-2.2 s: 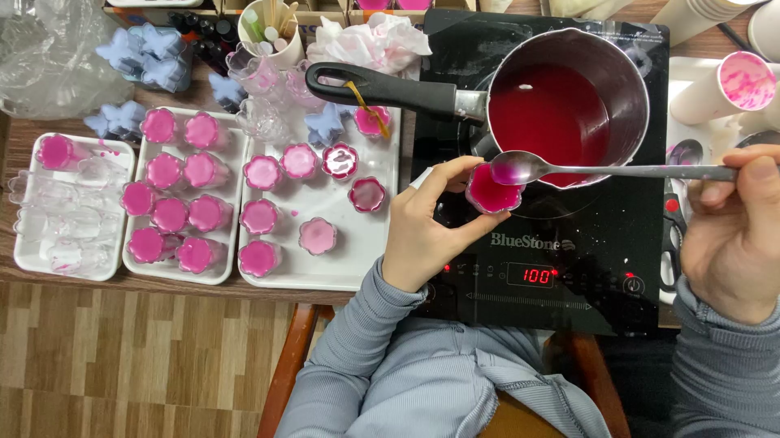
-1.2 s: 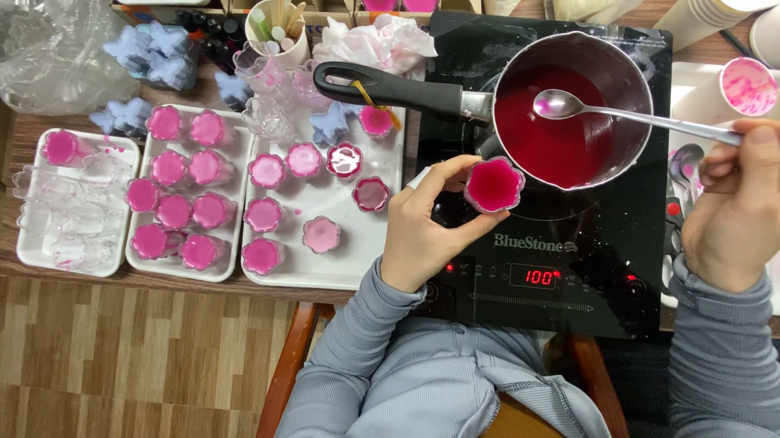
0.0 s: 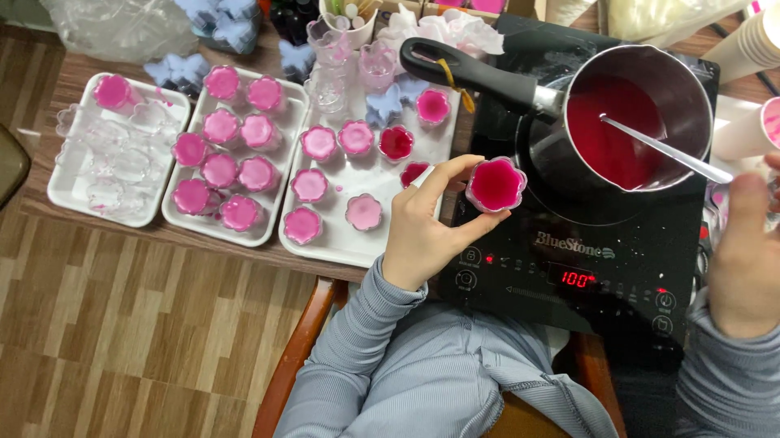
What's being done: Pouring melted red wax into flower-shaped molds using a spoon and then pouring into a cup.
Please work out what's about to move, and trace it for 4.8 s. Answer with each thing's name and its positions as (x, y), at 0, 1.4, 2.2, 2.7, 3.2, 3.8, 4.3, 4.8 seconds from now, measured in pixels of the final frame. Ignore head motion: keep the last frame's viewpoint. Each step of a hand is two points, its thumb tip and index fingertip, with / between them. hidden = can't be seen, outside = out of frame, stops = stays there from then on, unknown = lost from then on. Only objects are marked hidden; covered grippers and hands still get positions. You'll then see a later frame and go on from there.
flower-shaped mold with pink wax: (496, 185) (407, 172) (382, 160) (373, 159) (377, 162) (378, 168) stops
left hand: (504, 213)/(480, 158) (415, 199)/(386, 148) (399, 201)/(348, 138) (385, 229)/(334, 148) (378, 219)/(339, 158) (373, 222)/(341, 167) (375, 224)/(350, 180) (373, 223)/(353, 190)
right hand: (742, 211)/(754, 186) (399, 199)/(398, 105) (379, 185)/(375, 104) (369, 184)/(366, 113) (373, 185)/(371, 120) (376, 193)/(369, 131) (376, 193)/(370, 134) (373, 195)/(359, 132)

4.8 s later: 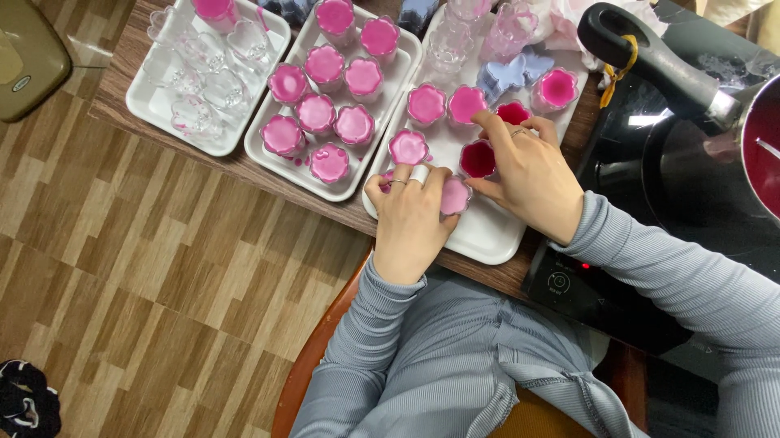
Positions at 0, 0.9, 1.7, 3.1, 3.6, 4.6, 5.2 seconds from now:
long metal spoon: (777, 161) (777, 161) (777, 161) (741, 210) (748, 205) (730, 272) (722, 297)
flower-shaped mold with pink wax: (453, 196) (512, 209) (682, 259) (692, 238) (688, 227) (688, 223) (690, 219)
left hand: (457, 213)/(448, 175) (516, 231)/(504, 159) (681, 299)/(693, 216) (675, 272)/(680, 207) (669, 262)/(671, 200) (670, 256)/(673, 191) (671, 253)/(675, 189)
right hand: (467, 185)/(477, 115) (530, 236)/(528, 185) (666, 289)/(701, 238) outside outside outside outside

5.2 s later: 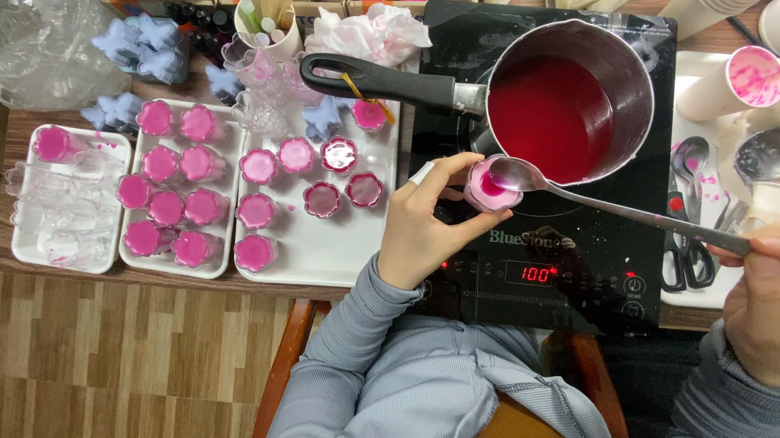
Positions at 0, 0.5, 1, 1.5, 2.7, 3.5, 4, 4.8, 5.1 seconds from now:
long metal spoon: (628, 213) (651, 146) (603, 142) (586, 139) (615, 176) (625, 202) (622, 131) (591, 139) (589, 135)
flower-shaped mold with pink wax: (494, 184) (493, 184) (496, 187) (493, 186) (491, 185) (490, 187) (492, 192) (497, 198) (498, 200)
left hand: (505, 216)/(481, 156) (506, 214)/(479, 156) (506, 218)/(482, 161) (504, 216)/(478, 159) (503, 216)/(479, 157) (503, 215)/(478, 157) (504, 222)/(479, 164) (508, 231)/(487, 169) (509, 232)/(489, 170)
right hand: (763, 265)/(748, 259) (772, 206)/(759, 205) (687, 147)/(685, 145) (671, 135)/(674, 137) (734, 184)/(732, 192) (762, 258)/(734, 252) (734, 166)/(730, 157) (681, 129)/(682, 133) (680, 140)/(683, 137)

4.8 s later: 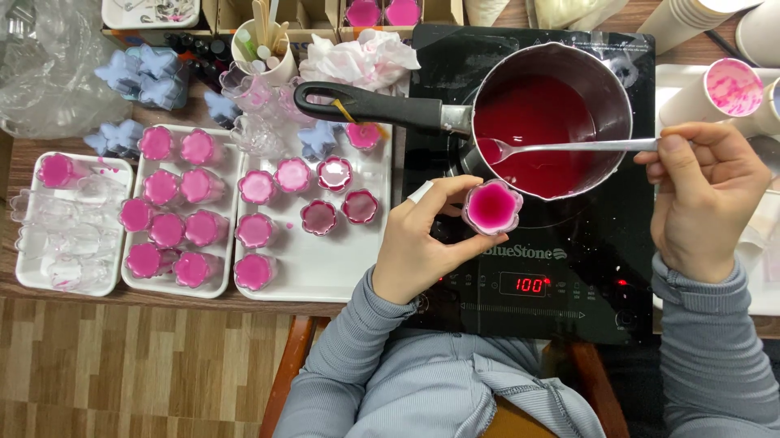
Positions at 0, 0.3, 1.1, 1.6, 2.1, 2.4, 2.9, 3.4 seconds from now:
long metal spoon: (583, 146) (579, 143) (623, 132) (617, 193) (626, 200) (630, 204) (621, 140) (582, 152)
right hand: (670, 134)/(671, 139) (670, 145)/(673, 142) (744, 134)/(746, 140) (748, 190)/(738, 191) unknown

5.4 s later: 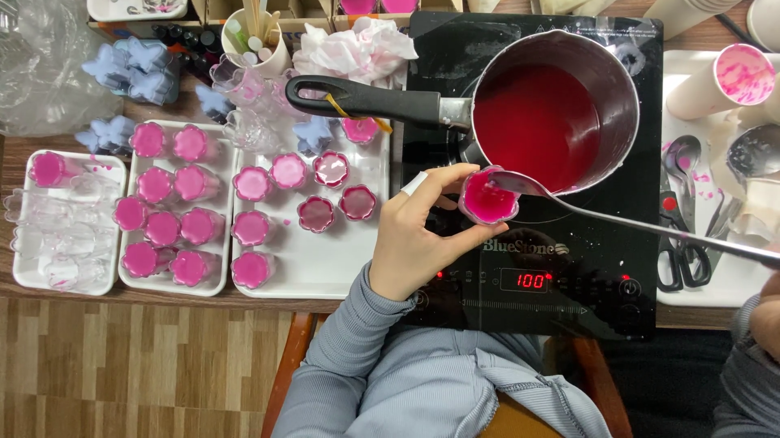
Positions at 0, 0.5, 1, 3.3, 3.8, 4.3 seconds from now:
long metal spoon: hidden hidden (661, 123) hidden hidden (654, 89)

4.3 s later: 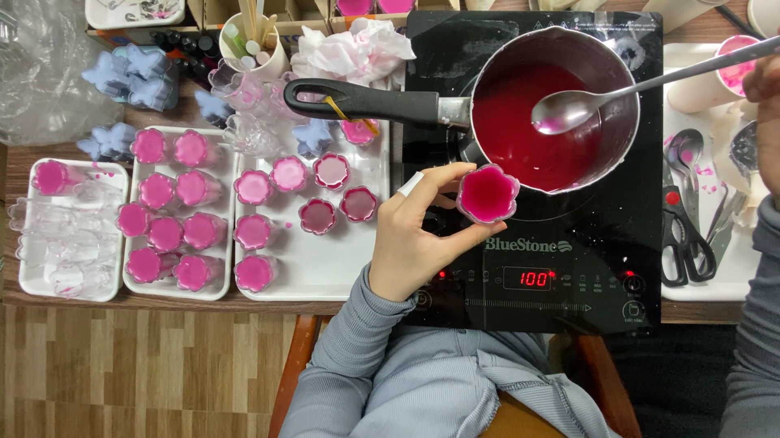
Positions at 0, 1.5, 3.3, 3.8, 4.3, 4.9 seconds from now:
long metal spoon: (658, 80) (610, 100) hidden hidden (553, 147) (488, 178)
flower-shaped mold with pink wax: (487, 195) (484, 195) (484, 184) (464, 185) (404, 212) (331, 237)
left hand: (500, 226)/(472, 166) (499, 226)/(471, 168) (498, 214)/(469, 155) (479, 213)/(445, 156) (423, 232)/(384, 185) (350, 254)/(310, 218)
right hand: (764, 91)/(743, 99) (714, 74)/(692, 90) unknown

